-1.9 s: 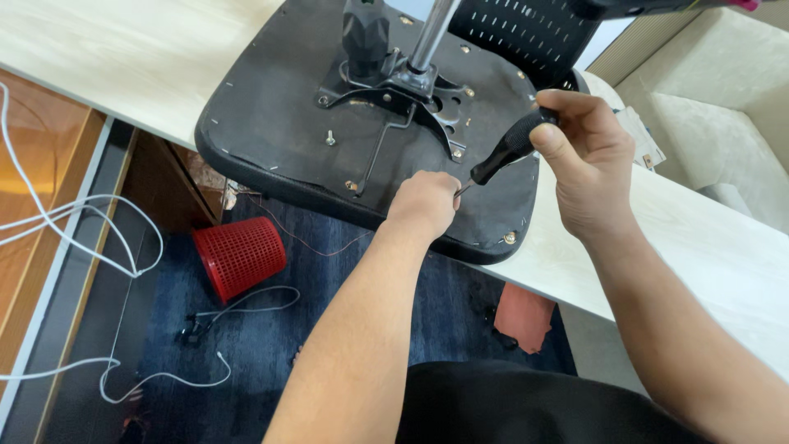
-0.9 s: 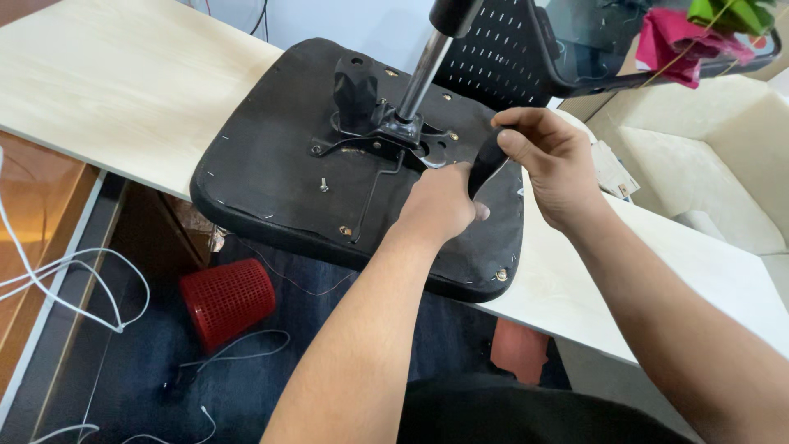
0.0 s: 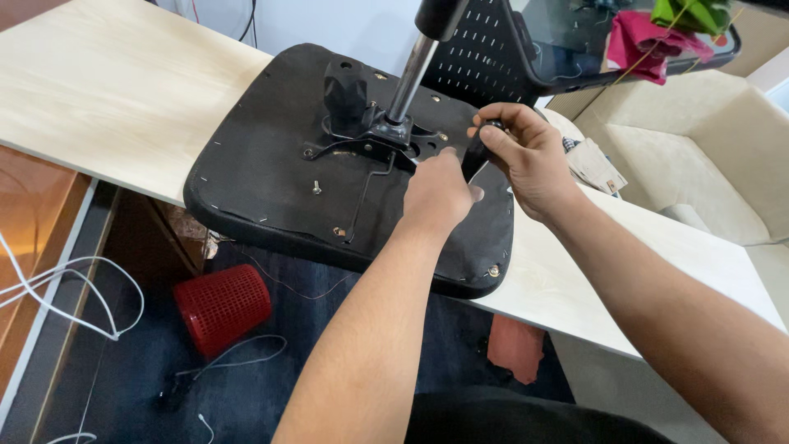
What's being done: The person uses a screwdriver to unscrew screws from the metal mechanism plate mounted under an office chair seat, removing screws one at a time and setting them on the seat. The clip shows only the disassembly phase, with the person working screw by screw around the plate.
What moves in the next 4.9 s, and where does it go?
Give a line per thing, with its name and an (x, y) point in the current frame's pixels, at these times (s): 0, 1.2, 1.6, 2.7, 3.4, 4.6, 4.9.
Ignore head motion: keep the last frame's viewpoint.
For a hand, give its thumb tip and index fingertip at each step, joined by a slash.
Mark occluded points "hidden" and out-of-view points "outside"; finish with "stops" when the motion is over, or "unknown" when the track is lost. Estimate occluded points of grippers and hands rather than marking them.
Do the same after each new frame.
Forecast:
right hand: (484, 128)/(479, 113) (486, 130)/(483, 105) (488, 130)/(485, 103) (492, 127)/(493, 103) (484, 125)/(482, 98) (497, 133)/(497, 102) (493, 129)/(492, 104)

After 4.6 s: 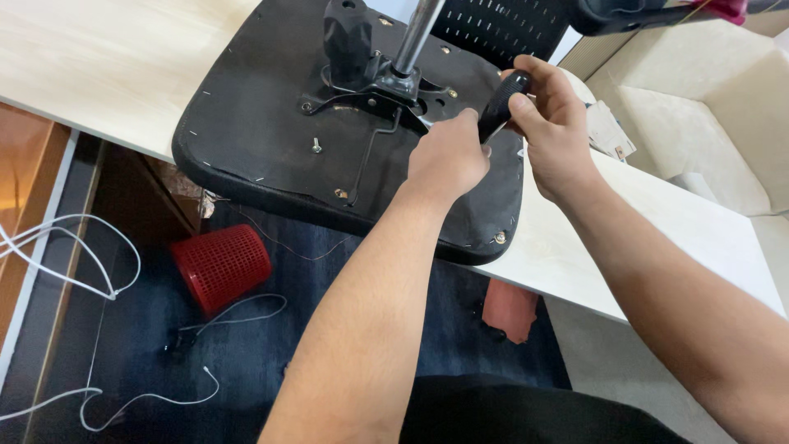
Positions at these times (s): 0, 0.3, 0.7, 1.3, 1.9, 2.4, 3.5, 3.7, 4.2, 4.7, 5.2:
left hand: (487, 153)/(474, 135) (491, 158)/(476, 137) (492, 166)/(471, 135) (490, 173)/(471, 137) (493, 174)/(482, 144) (490, 171)/(483, 151) (483, 170)/(480, 146) (483, 172)/(482, 142) (485, 163)/(482, 140) (482, 170)/(485, 159) (482, 167)/(473, 156)
right hand: (516, 100)/(518, 64) (512, 95)/(513, 66) (507, 97)/(511, 68) (511, 95)/(513, 64) (517, 98)/(513, 66) (522, 101)/(522, 70) (532, 100)/(532, 73) (532, 105)/(527, 73) (530, 97)/(526, 69) (527, 92)/(519, 70) (521, 90)/(514, 71)

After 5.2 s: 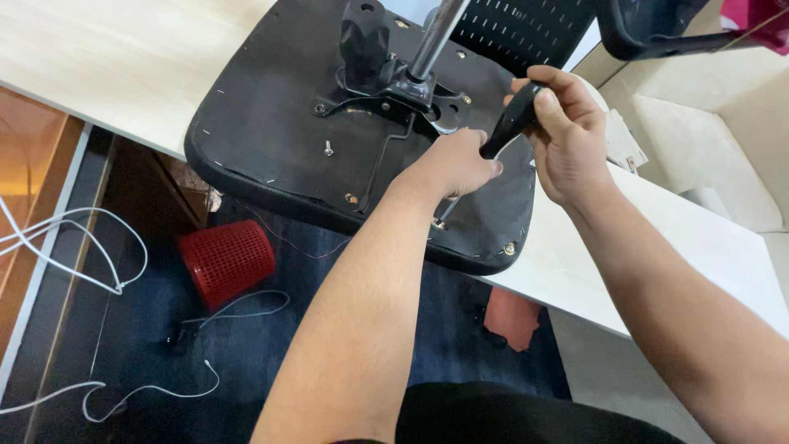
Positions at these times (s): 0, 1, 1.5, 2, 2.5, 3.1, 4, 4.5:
black-handled screwdriver: (505, 131) (514, 141) (517, 155) (520, 182) (518, 183) (512, 186) (509, 176) (502, 163)
left hand: (497, 172)/(488, 160) (469, 190)/(468, 187) (451, 221)/(454, 213) (445, 216)/(448, 212) (440, 207)/(454, 204) (435, 209)/(450, 207) (447, 212)/(453, 207) (448, 206)/(451, 204)
right hand: (543, 95)/(536, 75) (559, 109)/(559, 80) (556, 120)/(545, 102) (538, 174)/(544, 162) (533, 185)/(538, 156) (531, 199)/(518, 170) (527, 179)/(509, 154) (519, 146)/(526, 114)

